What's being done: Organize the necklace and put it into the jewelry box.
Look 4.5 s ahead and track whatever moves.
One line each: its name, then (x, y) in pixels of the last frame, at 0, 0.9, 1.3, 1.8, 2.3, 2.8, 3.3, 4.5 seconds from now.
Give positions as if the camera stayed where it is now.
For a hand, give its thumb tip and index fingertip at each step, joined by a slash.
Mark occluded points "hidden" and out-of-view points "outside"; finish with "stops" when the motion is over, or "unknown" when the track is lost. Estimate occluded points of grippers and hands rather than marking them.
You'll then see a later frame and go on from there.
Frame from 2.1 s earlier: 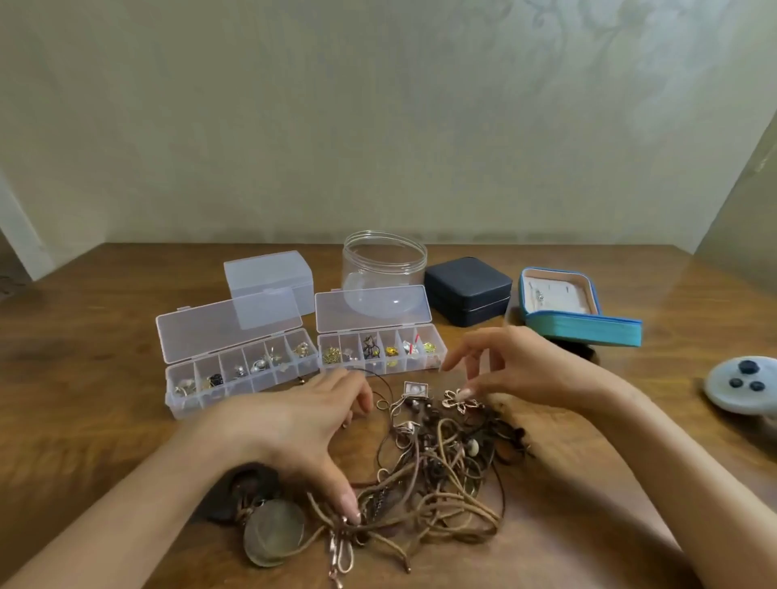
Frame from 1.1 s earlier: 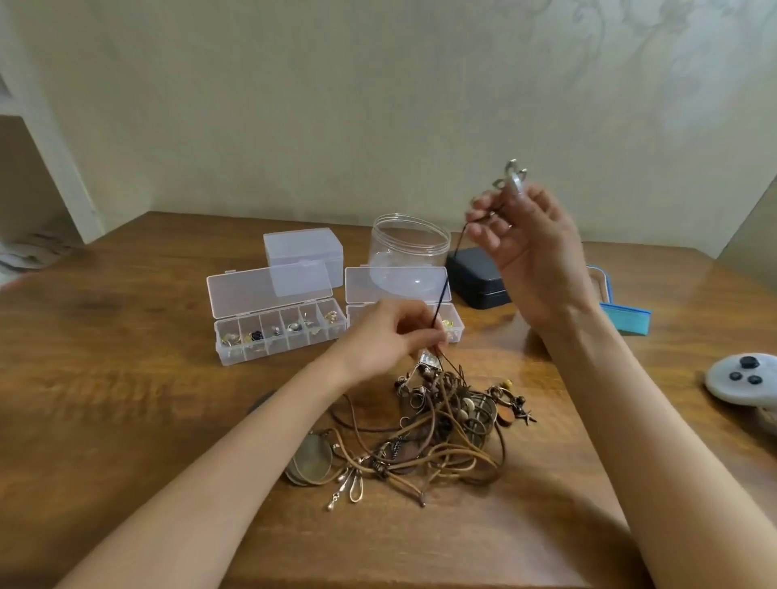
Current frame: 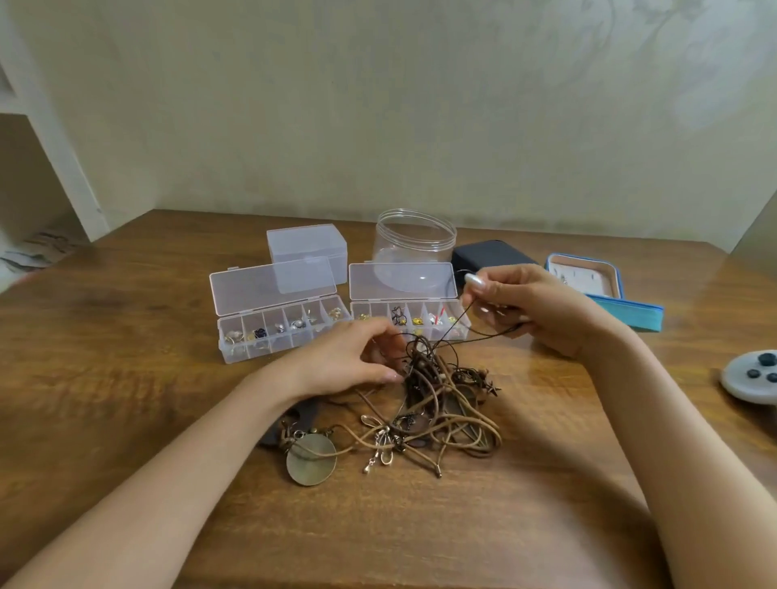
left hand: (404, 376)/(410, 344) (407, 369)/(402, 358) (379, 293)/(381, 293) (290, 232)/(295, 232) (337, 227)/(335, 227) (405, 295)/(393, 283) (367, 340)/(368, 343) (400, 337)/(406, 332)
right hand: (467, 285)/(460, 307) (445, 332)/(435, 332) (428, 342)/(426, 341) (490, 245)/(494, 248) (446, 351)/(453, 346) (428, 273)/(401, 287) (444, 246)/(414, 251) (422, 237)/(393, 239)

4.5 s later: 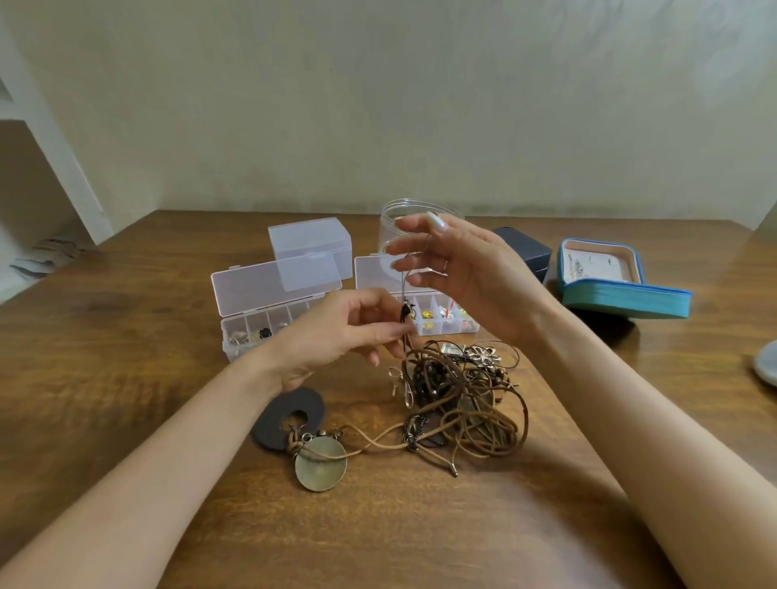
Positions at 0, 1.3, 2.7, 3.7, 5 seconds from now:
left hand: (409, 332)/(415, 327) (378, 280)/(385, 272) (394, 285)/(397, 289) (315, 220)/(324, 253) (375, 298)/(369, 327)
right hand: (428, 226)/(398, 229) (398, 272)/(386, 304) (448, 195)/(442, 207) (447, 215)/(439, 227) (472, 208)/(468, 219)

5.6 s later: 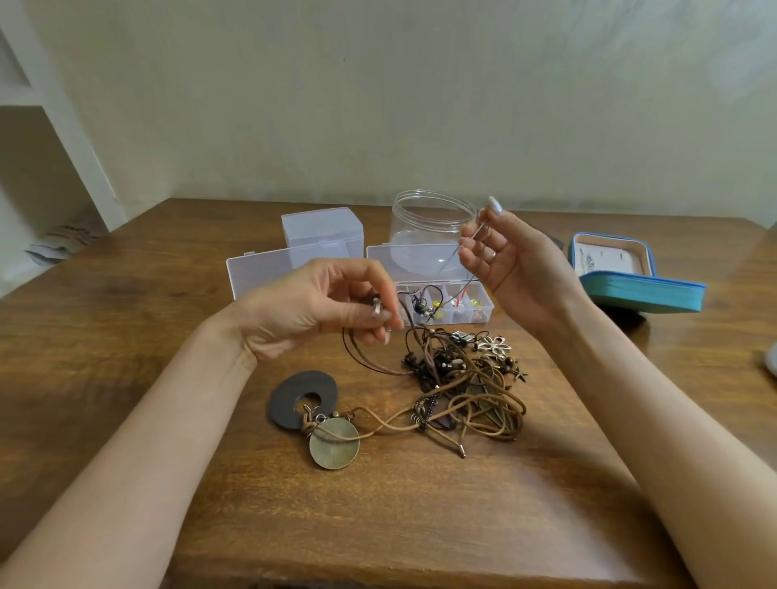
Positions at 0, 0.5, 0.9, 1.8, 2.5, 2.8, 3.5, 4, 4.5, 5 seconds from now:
left hand: (395, 324)/(399, 314) (353, 221)/(390, 240) (358, 222)/(388, 247) (361, 238)/(374, 252) (365, 230)/(373, 253) (373, 236)/(380, 257) (381, 241)/(389, 267) (378, 236)/(383, 262) (367, 230)/(370, 256) (364, 225)/(366, 253)
right hand: (484, 210)/(480, 215) (492, 208)/(489, 213) (505, 201)/(504, 209) (510, 191)/(504, 210) (437, 248)/(438, 233) (414, 302)/(394, 295) (395, 315)/(395, 316) (412, 276)/(422, 270) (412, 276)/(428, 270) (400, 295)/(389, 260)

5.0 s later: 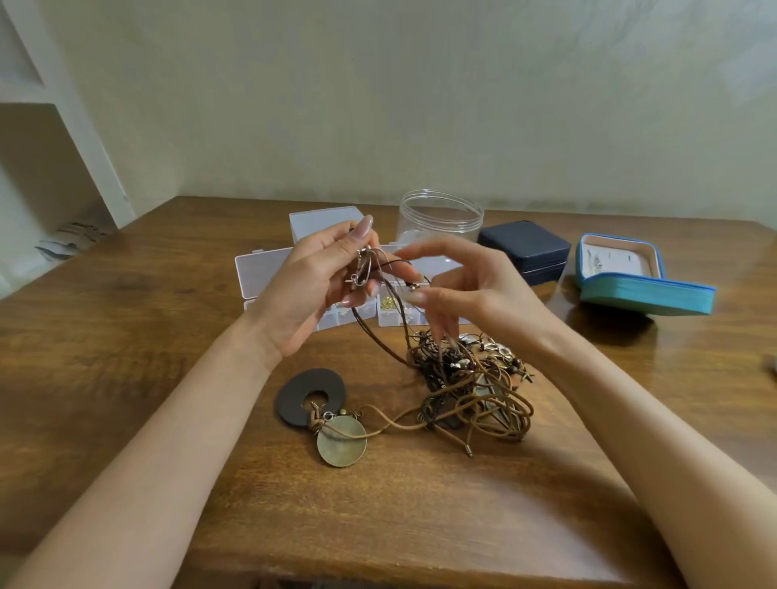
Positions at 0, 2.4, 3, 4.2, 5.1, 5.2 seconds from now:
left hand: (375, 223)/(376, 251) (203, 321)/(174, 307) (371, 362)/(363, 350) (376, 309)/(374, 315) (371, 310)/(368, 319) (368, 303)/(371, 319)
right hand: (409, 294)/(398, 259) (417, 297)/(404, 293) (400, 347)/(392, 339) (397, 364)/(380, 319) (426, 299)/(412, 287) (438, 284)/(423, 269)

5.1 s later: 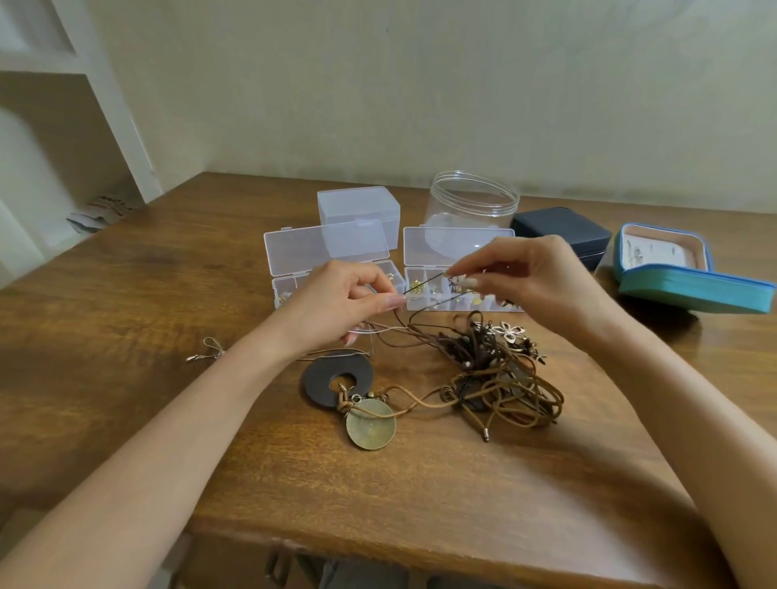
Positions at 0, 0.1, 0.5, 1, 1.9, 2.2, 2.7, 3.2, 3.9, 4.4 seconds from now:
tangled bunch of necklaces: (494, 370) (494, 371) (494, 370) (492, 371) (493, 372) (493, 373) (491, 372) (502, 376) (508, 372) (509, 361)
left hand: (403, 292)/(399, 302) (400, 286)/(402, 302) (397, 280)/(397, 298) (387, 259)/(394, 276) (400, 260)/(399, 269) (388, 250)/(389, 264) (384, 253)/(387, 265) (370, 257)/(368, 271) (388, 279)/(387, 301) (387, 285)/(378, 298)
right hand: (461, 283)/(447, 270) (474, 269)/(460, 252) (508, 238)/(498, 250) (399, 260)/(404, 248) (395, 304)/(384, 294) (451, 299)/(440, 297) (447, 267)/(447, 249) (440, 333)/(439, 331) (462, 239)/(480, 269) (540, 189)/(504, 183)

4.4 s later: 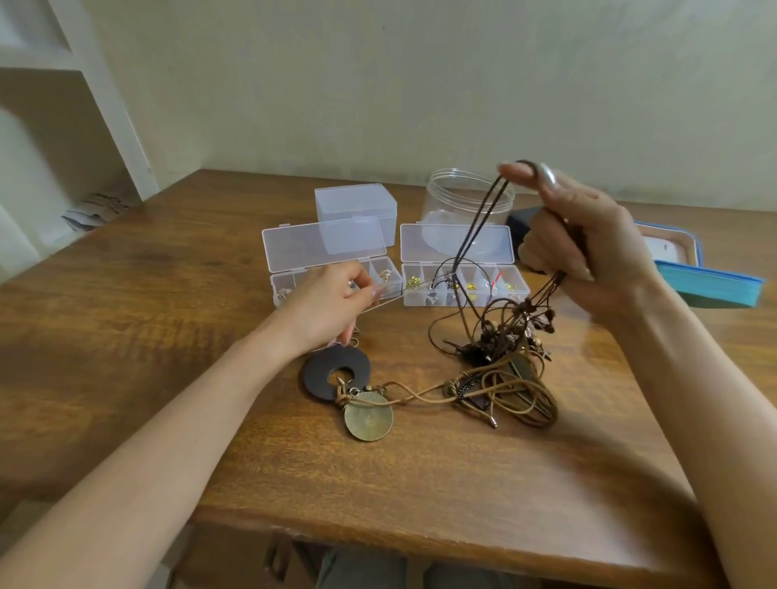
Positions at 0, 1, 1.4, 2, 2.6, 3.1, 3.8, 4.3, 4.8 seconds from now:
tangled bunch of necklaces: (504, 355) (452, 341) (442, 334) (404, 322) (407, 326) (401, 328) (415, 320) (427, 325) (425, 341)
left hand: (384, 280)/(375, 294) (351, 228)/(350, 242) (310, 203)/(309, 222) (331, 235)/(324, 254) (343, 269)/(332, 286) (366, 270)/(346, 277) (408, 271)/(401, 280) (443, 302)/(436, 281) (428, 301)/(441, 297)
right hand: (534, 186)/(498, 180) (497, 267)/(511, 340) (588, 193)/(580, 233) (532, 247)/(531, 285) (558, 270)/(544, 312) (425, 306)/(424, 310) (454, 238)/(459, 262) (472, 239)/(452, 266) (460, 235)/(453, 260)

